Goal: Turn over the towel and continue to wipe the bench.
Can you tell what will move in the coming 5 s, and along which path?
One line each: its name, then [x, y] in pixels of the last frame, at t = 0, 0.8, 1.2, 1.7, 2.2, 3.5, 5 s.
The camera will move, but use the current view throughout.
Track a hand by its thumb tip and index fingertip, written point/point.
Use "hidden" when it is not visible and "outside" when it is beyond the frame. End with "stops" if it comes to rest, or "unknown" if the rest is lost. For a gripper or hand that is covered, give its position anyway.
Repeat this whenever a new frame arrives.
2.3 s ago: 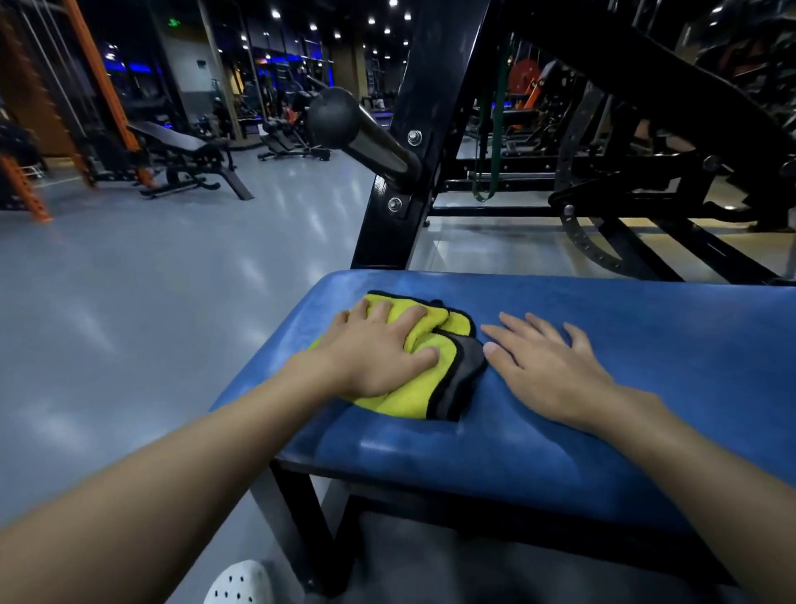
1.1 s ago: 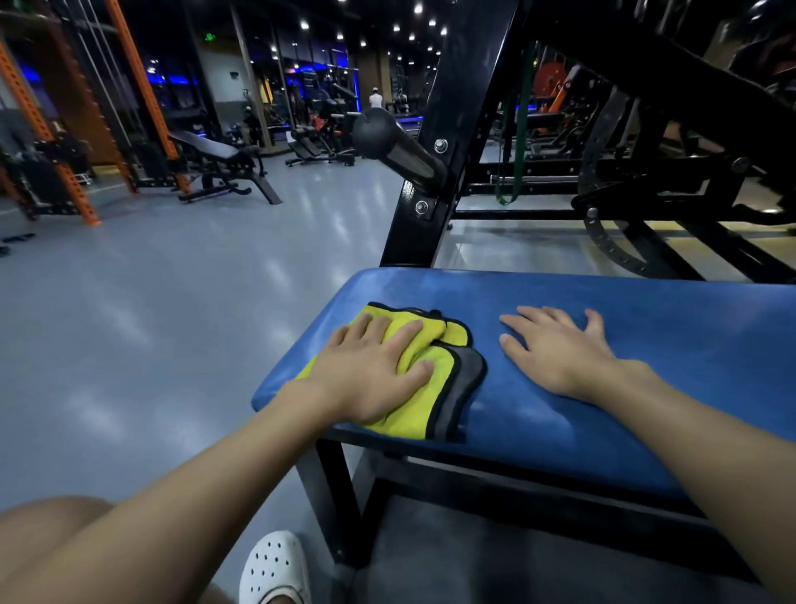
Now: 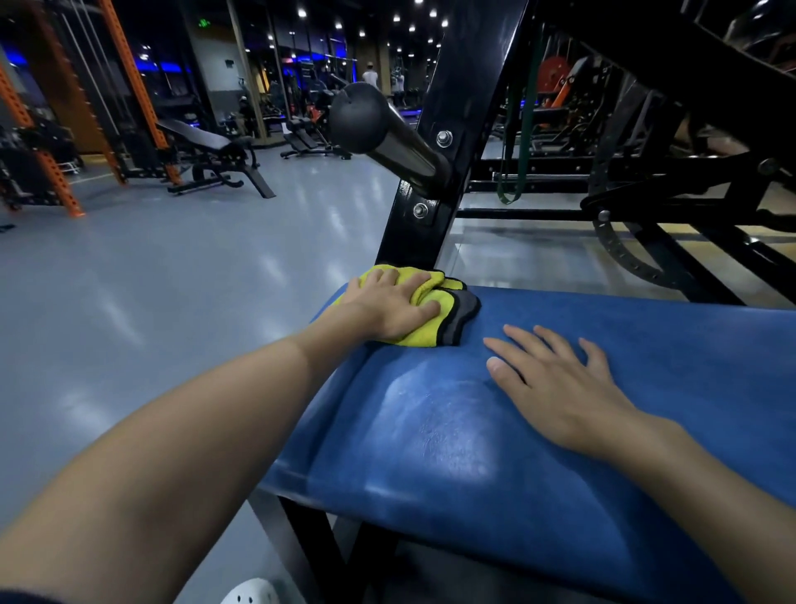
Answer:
yellow and gray towel: [408, 306] [346, 399] [393, 303] [368, 332] [323, 411] [390, 324] [396, 326]
left hand: [437, 301]/[428, 274] [377, 391]/[380, 338] [411, 294]/[401, 272] [388, 328]/[379, 297] [312, 349]/[305, 319] [338, 359]/[321, 332] [337, 389]/[329, 313]
right hand: [498, 357]/[486, 331] [454, 359]/[452, 338] [456, 361]/[450, 332] [457, 358]/[452, 334] [390, 335]/[398, 309] [363, 286]/[380, 258] [351, 297]/[362, 284]

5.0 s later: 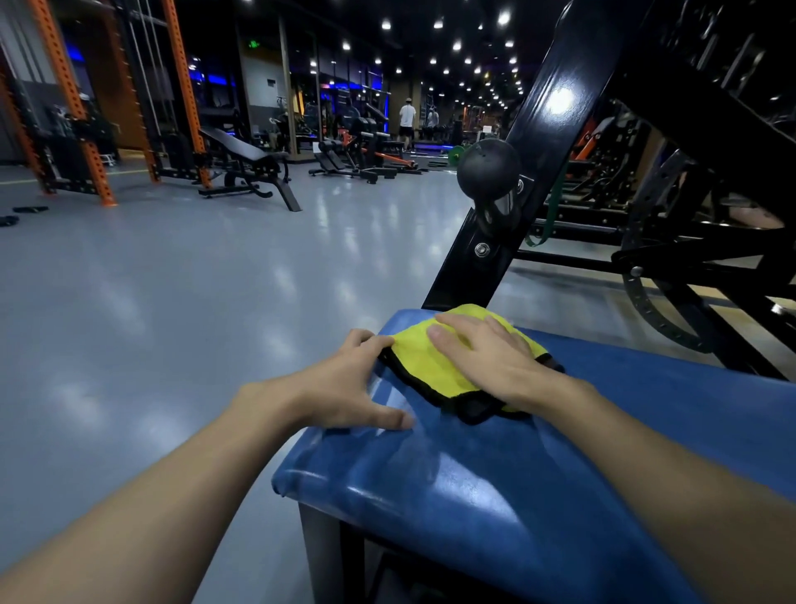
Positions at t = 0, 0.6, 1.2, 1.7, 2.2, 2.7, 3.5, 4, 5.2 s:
yellow and gray towel: [466, 362] [436, 340] [468, 345] [575, 368] [710, 396] outside outside outside outside
left hand: [412, 420]/[400, 341] [413, 425]/[408, 344] [463, 434]/[425, 395] [588, 459]/[520, 415] outside/[704, 469] outside outside outside outside
right hand: [430, 329]/[432, 316] [384, 324]/[397, 304] [416, 334]/[425, 310] [533, 358]/[522, 326] [664, 385]/[642, 347] outside/[788, 373] outside outside outside

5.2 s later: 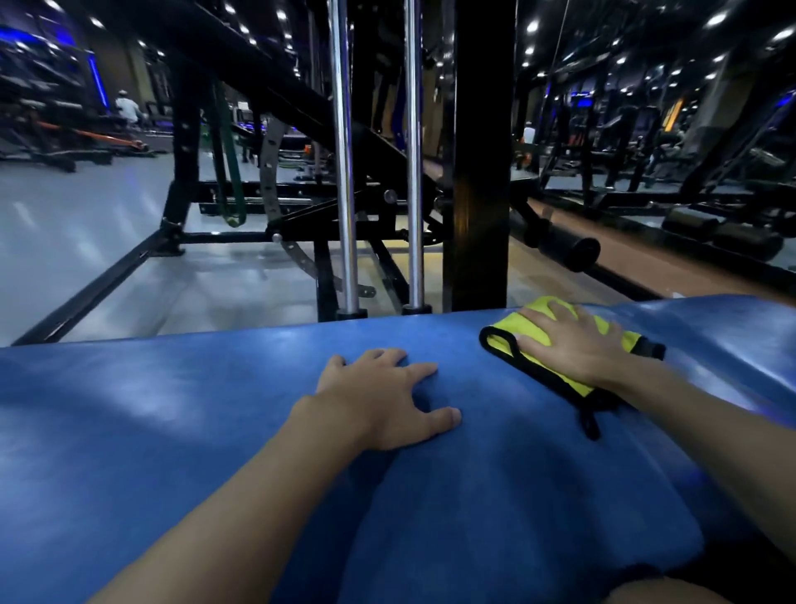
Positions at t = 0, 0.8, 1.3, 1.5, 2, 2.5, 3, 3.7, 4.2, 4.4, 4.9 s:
yellow and gray towel: [566, 351] [310, 394] [134, 419] [124, 414] outside outside outside outside outside outside outside
left hand: [459, 410]/[436, 360] [29, 484]/[72, 407] outside outside outside outside unknown
right hand: [514, 335]/[519, 309] [239, 384]/[268, 341] [43, 418]/[85, 366] [30, 411]/[78, 361] outside outside outside outside outside outside outside

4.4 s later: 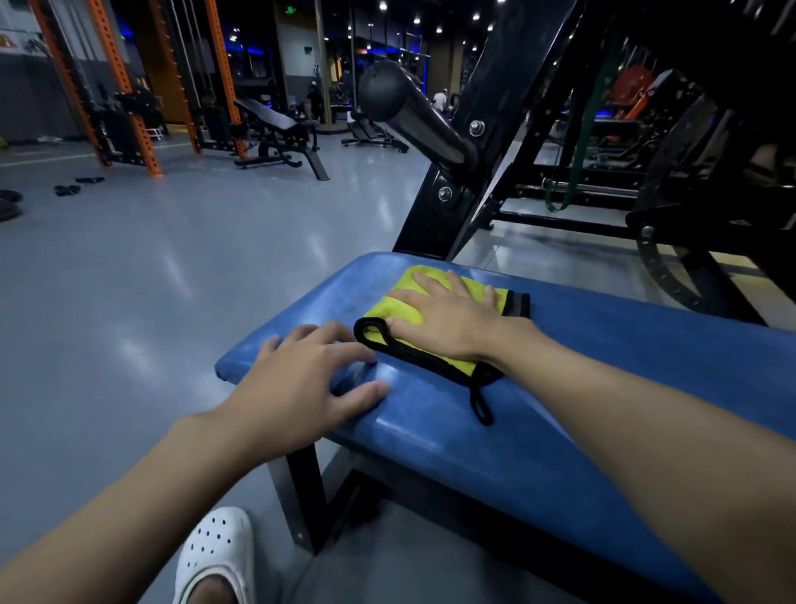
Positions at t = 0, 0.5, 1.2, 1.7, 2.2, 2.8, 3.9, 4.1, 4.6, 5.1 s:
yellow and gray towel: [444, 323] [610, 365] outside outside hidden hidden hidden outside outside outside
left hand: [387, 382]/[378, 362] [562, 430]/[518, 380] outside outside unknown
right hand: [387, 321]/[389, 289] [546, 356]/[532, 318] outside outside outside unknown

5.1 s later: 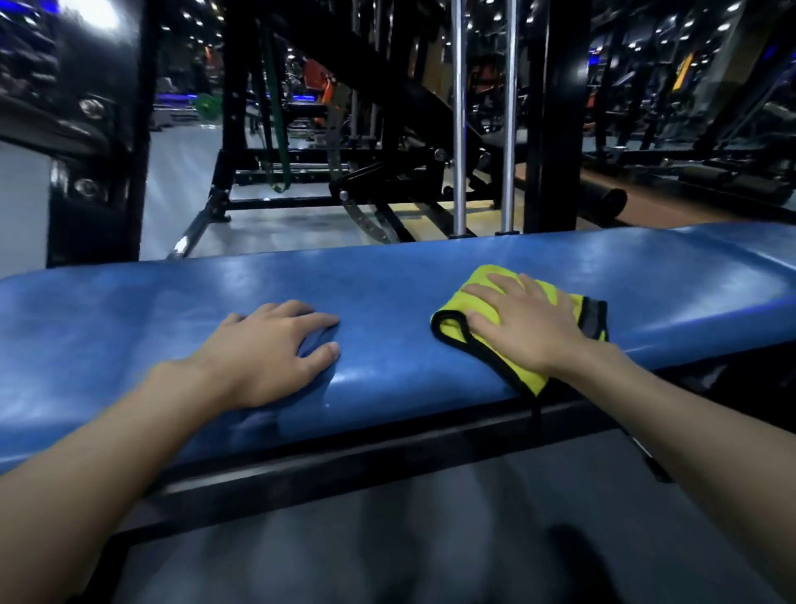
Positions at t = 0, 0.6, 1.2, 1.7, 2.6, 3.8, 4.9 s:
yellow and gray towel: [520, 328] [336, 351] outside outside [158, 424] [420, 385] [669, 339]
left hand: [339, 341]/[341, 314] [70, 393]/[106, 356] outside outside outside [269, 398]/[292, 361] [546, 325]/[537, 314]
right hand: [468, 309]/[466, 284] [266, 351]/[271, 315] outside outside [115, 509]/[43, 412] [357, 376]/[417, 335] [640, 312]/[681, 306]

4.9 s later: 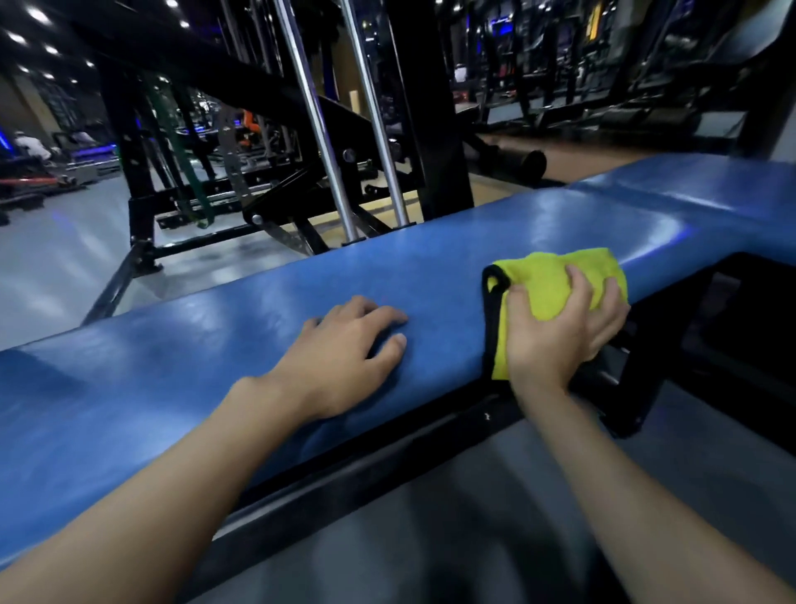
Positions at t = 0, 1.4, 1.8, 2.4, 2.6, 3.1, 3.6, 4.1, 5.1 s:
yellow and gray towel: [552, 311] [691, 234] [677, 218] [633, 209] [603, 201] [586, 195] [536, 188] [517, 201] [428, 221]
left hand: [402, 334]/[408, 318] [551, 222]/[519, 202] [543, 239]/[519, 201] [544, 243]/[518, 203] [545, 242]/[518, 202] [541, 215]/[508, 194] [478, 220]/[439, 225] [413, 236]/[379, 239] [325, 265]/[298, 261]
right hand: [515, 290]/[560, 272] [640, 216]/[667, 196] [630, 218]/[650, 200] [583, 205]/[608, 198] [563, 194]/[581, 186] [549, 191]/[553, 184] [512, 191]/[493, 194] [480, 204]/[485, 198] [378, 237]/[391, 234]

